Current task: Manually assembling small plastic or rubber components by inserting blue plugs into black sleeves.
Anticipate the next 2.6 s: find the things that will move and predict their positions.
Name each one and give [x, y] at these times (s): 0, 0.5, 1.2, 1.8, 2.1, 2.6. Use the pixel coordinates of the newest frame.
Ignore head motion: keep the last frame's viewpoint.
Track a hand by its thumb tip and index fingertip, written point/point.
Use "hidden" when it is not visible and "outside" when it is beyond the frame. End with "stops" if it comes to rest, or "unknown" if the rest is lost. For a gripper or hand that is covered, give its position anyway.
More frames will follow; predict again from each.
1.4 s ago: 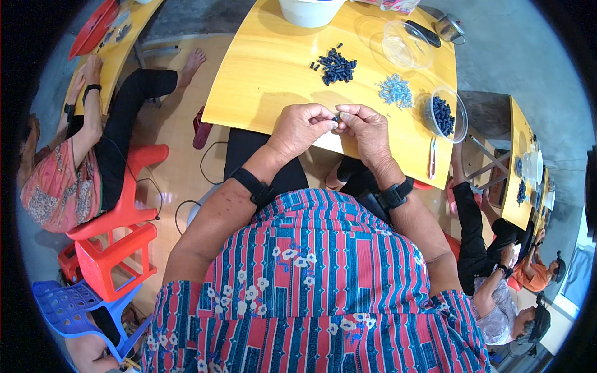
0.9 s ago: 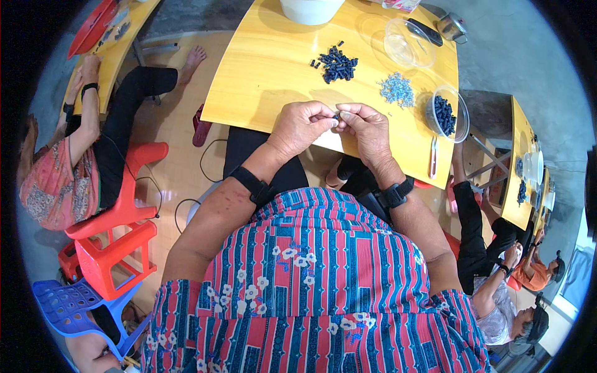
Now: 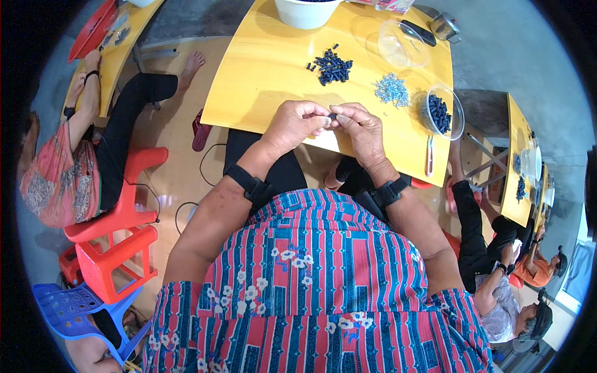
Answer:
left hand: [327, 119]/[330, 118] [326, 118]/[328, 114] [324, 118]/[328, 116] [326, 103]/[331, 103] [321, 105]/[325, 103] [323, 108]/[325, 107]
right hand: [338, 118]/[331, 110] [343, 113]/[336, 107] [338, 118]/[334, 113] [325, 126]/[322, 123] [338, 113]/[338, 106] [340, 110]/[333, 106]

